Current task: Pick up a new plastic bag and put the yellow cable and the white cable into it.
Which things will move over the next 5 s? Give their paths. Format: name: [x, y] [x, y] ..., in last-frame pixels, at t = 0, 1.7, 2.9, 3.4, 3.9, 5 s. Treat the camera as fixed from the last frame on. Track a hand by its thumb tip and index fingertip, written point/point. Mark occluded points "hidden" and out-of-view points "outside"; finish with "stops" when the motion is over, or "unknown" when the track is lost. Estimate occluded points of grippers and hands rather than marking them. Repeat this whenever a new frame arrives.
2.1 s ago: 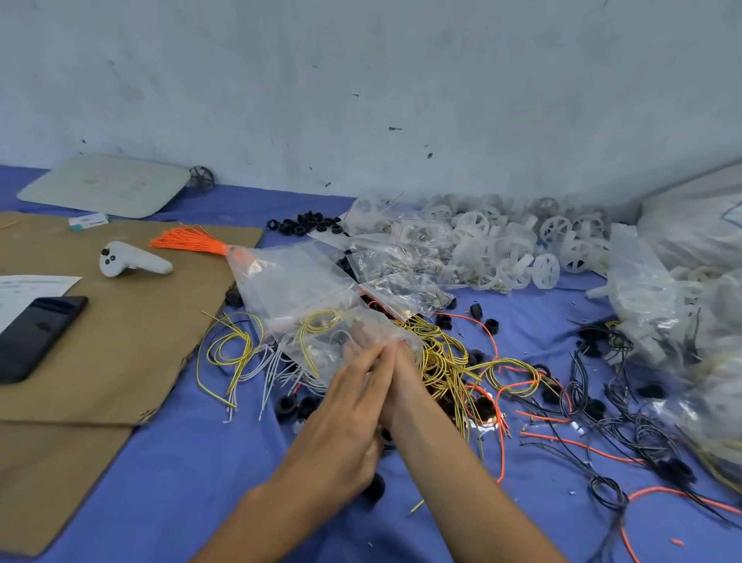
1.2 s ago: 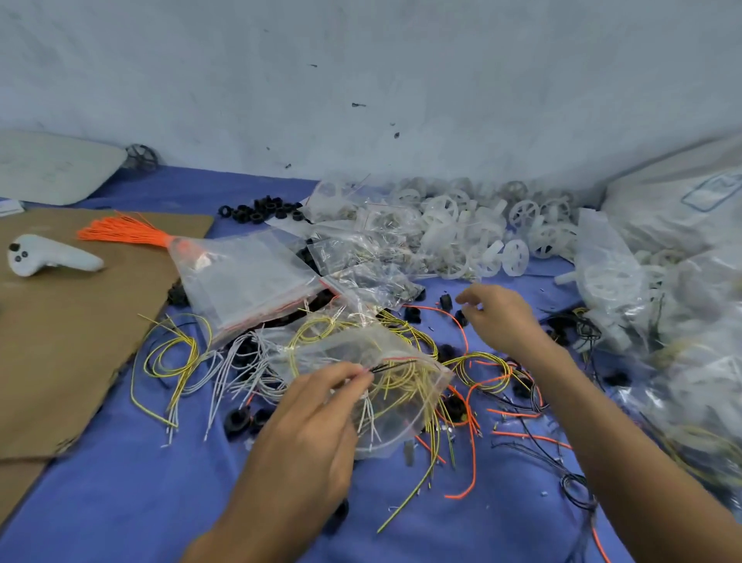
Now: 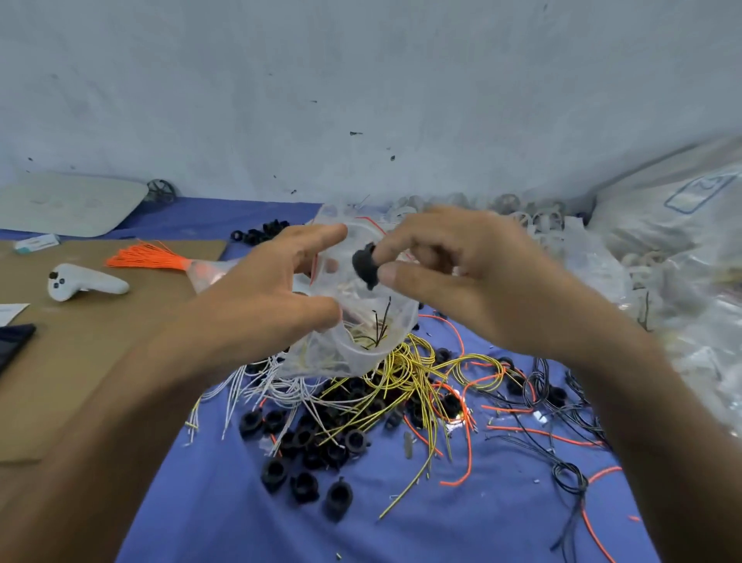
clear zip bag: [354, 308] hidden [329, 337] [336, 336] [344, 337] [320, 297]
black cable: [378, 325] hidden [355, 346] [360, 346] [357, 347] hidden
white plastic wheel: hidden hidden [468, 260] [464, 256] [356, 298] [329, 320]

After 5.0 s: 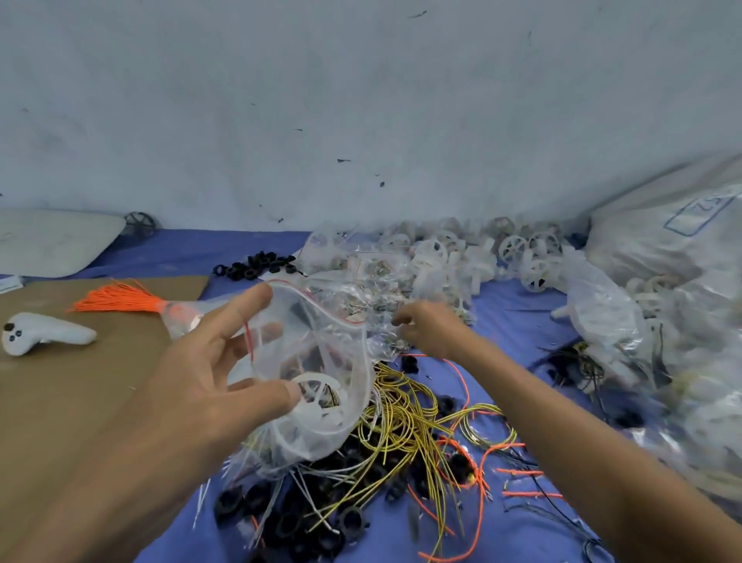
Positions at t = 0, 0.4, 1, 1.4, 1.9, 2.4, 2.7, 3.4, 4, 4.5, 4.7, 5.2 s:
clear zip bag: [301, 377] [312, 368] [333, 405] [306, 404] [309, 421] [352, 479] outside outside outside outside outside outside
white plastic wheel: [313, 406] [319, 400] [330, 435] [318, 446] [304, 458] [354, 532] outside outside outside outside outside outside
small clear bag of parts: [371, 308] [371, 311] [431, 210] [315, 342] [323, 387] [354, 463] outside outside [424, 559] outside outside outside
left hand: [294, 414]/[276, 284] [291, 408]/[274, 285] [331, 414]/[319, 292] [310, 429]/[305, 288] [247, 398]/[292, 377] [226, 498]/[234, 466] [278, 529]/[256, 500] [287, 540]/[283, 508] outside [315, 556]/[326, 547] [304, 528]/[292, 511] [321, 495]/[339, 486]
right hand: [401, 325]/[398, 324] [409, 324]/[402, 326] [395, 271]/[387, 246] [329, 351]/[340, 342] [380, 361]/[378, 379] [409, 337]/[378, 379] [408, 496]/[441, 488] [459, 491]/[479, 492] [491, 426]/[492, 430] [467, 481]/[481, 485] [486, 480]/[489, 476] [489, 462]/[481, 477]

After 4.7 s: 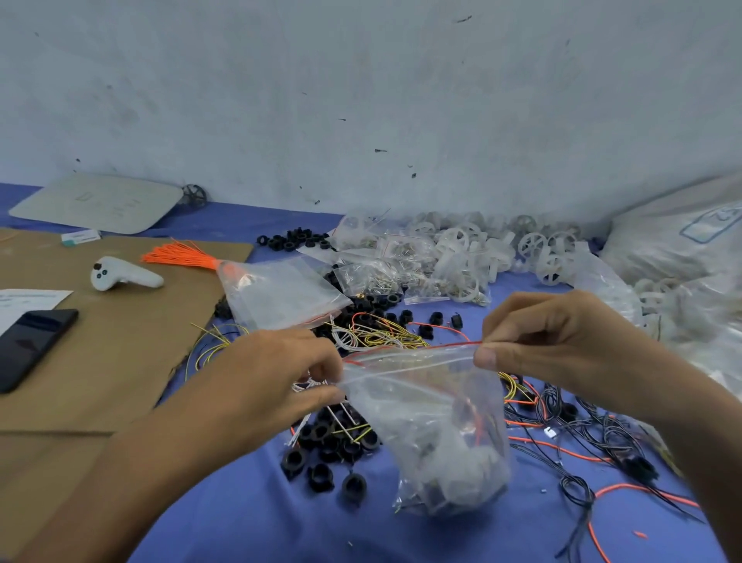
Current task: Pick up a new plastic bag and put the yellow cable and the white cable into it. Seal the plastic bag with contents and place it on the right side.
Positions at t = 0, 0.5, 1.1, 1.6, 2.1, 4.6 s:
clear zip bag: [435, 430] [421, 417] [422, 425] [421, 421] [405, 426] hidden
white plastic wheel: [454, 470] [421, 457] [422, 460] [419, 462] [411, 461] hidden
small clear bag of parts: [438, 418] [413, 417] [419, 425] [417, 421] [411, 429] hidden
left hand: [349, 396]/[340, 386] [366, 365]/[378, 362] [374, 359]/[388, 359] [361, 355]/[347, 333] [353, 361]/[336, 347] unknown
right hand: [482, 359]/[485, 366] [485, 345]/[479, 368] [399, 367]/[429, 377] [400, 357]/[395, 328] [357, 361]/[368, 357] unknown

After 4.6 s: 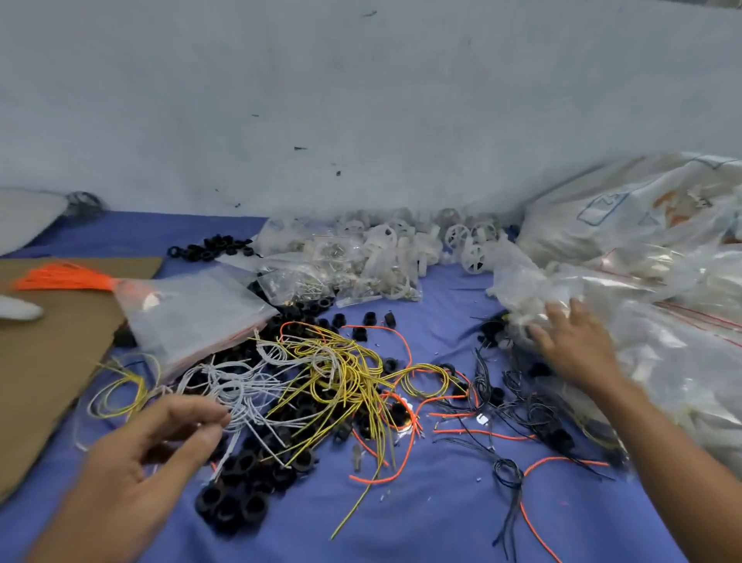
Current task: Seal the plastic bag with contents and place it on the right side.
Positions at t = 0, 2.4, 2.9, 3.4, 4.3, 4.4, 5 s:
clear zip bag: [191, 313] hidden hidden [270, 349] [325, 281] [325, 290] [318, 289]
yellow cable: [427, 381] [427, 381] [427, 381] [427, 381] [433, 273] [431, 282] [334, 316]

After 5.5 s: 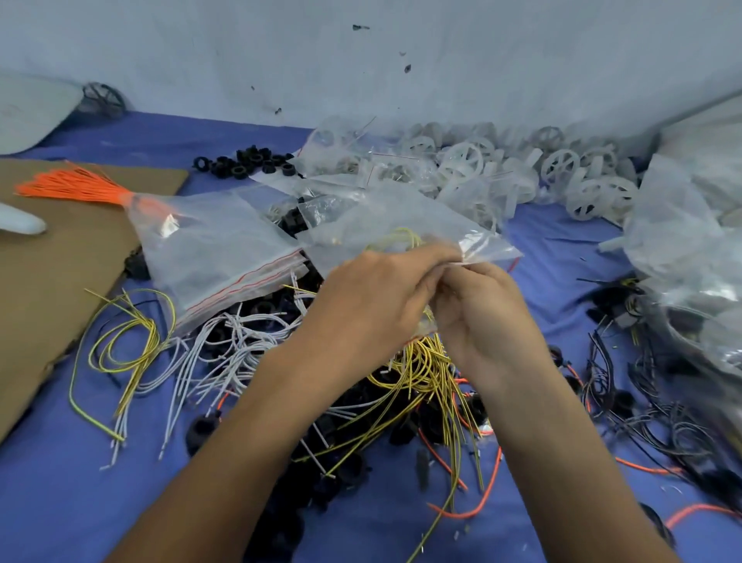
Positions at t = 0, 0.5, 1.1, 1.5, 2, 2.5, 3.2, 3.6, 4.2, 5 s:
clear zip bag: [400, 244] [446, 219] [455, 251] [443, 213] [415, 214] [432, 241] [462, 259] [474, 264] [483, 274] [495, 270]
yellow cable: [400, 250] [404, 266] [409, 290] [406, 278] [401, 262] [412, 273] [425, 275] [433, 282] [438, 285] hidden
white cable: [328, 405] [328, 405] [302, 389] [332, 355] [403, 326] [529, 152] hidden hidden hidden hidden
black cable: [599, 371] [599, 371] [599, 371] [599, 371] [599, 371] [599, 371] [599, 371] [599, 371] [698, 350] hidden
left hand: [450, 264]/[468, 249] [404, 201]/[419, 190] [405, 204]/[421, 199] [373, 178]/[395, 174] [363, 179]/[381, 177] [383, 190]/[401, 179] [418, 202]/[433, 180] [437, 211]/[454, 191] [452, 221]/[467, 203] [497, 269]/[519, 236]
right hand: [439, 278]/[430, 266] [441, 286]/[406, 281] [305, 386]/[315, 386] [357, 313]/[365, 322] [464, 270]/[441, 278] [671, 142]/[655, 152] [645, 235]/[629, 215] [598, 375]/[612, 349] [703, 332]/[690, 319] [463, 287]/[429, 273]

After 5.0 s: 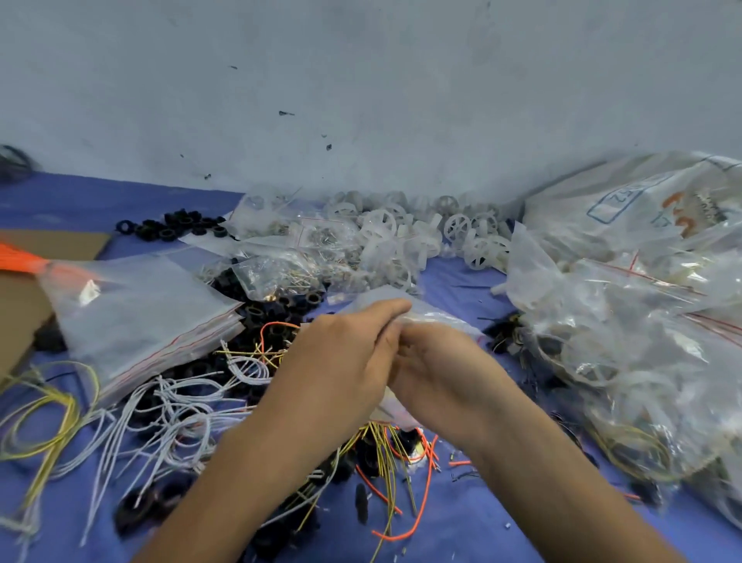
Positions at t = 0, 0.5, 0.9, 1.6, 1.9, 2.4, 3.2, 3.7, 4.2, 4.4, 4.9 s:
clear zip bag: [400, 319] [414, 298] [315, 292] [277, 491] [215, 488] [232, 372] [284, 309] [291, 351] [290, 394] [262, 449] [274, 408]
yellow cable: hidden hidden hidden outside [206, 547] [183, 523] hidden hidden hidden hidden outside
white cable: hidden hidden hidden [288, 511] hidden hidden [284, 306] [283, 344] hidden hidden hidden
black cable: hidden hidden hidden [229, 528] [227, 498] [248, 435] [280, 342] [271, 403] [260, 423] hidden hidden
black plastic ring cap: [459, 385] [459, 385] [459, 385] [487, 399] [283, 463] hidden hidden hidden hidden hidden hidden
white plastic wheel: hidden hidden hidden hidden hidden hidden [399, 278] [402, 295] [436, 264] [366, 326] [303, 393]
left hand: [400, 319]/[414, 293] [389, 280]/[405, 250] [272, 167]/[298, 177] [208, 391]/[236, 350] [222, 327]/[248, 308] [186, 233]/[205, 221] [233, 209]/[242, 197] [238, 261]/[244, 232] [231, 302]/[260, 243] [245, 291]/[280, 250] [231, 277]/[268, 241]
right hand: [378, 334]/[351, 325] [363, 302]/[336, 296] [459, 317]/[439, 308] [457, 361]/[446, 351] [275, 435]/[224, 434] [277, 296]/[224, 293] [423, 280]/[424, 278] [430, 308]/[426, 308] [495, 241]/[492, 269] [445, 248]/[415, 288] [349, 321]/[314, 307]

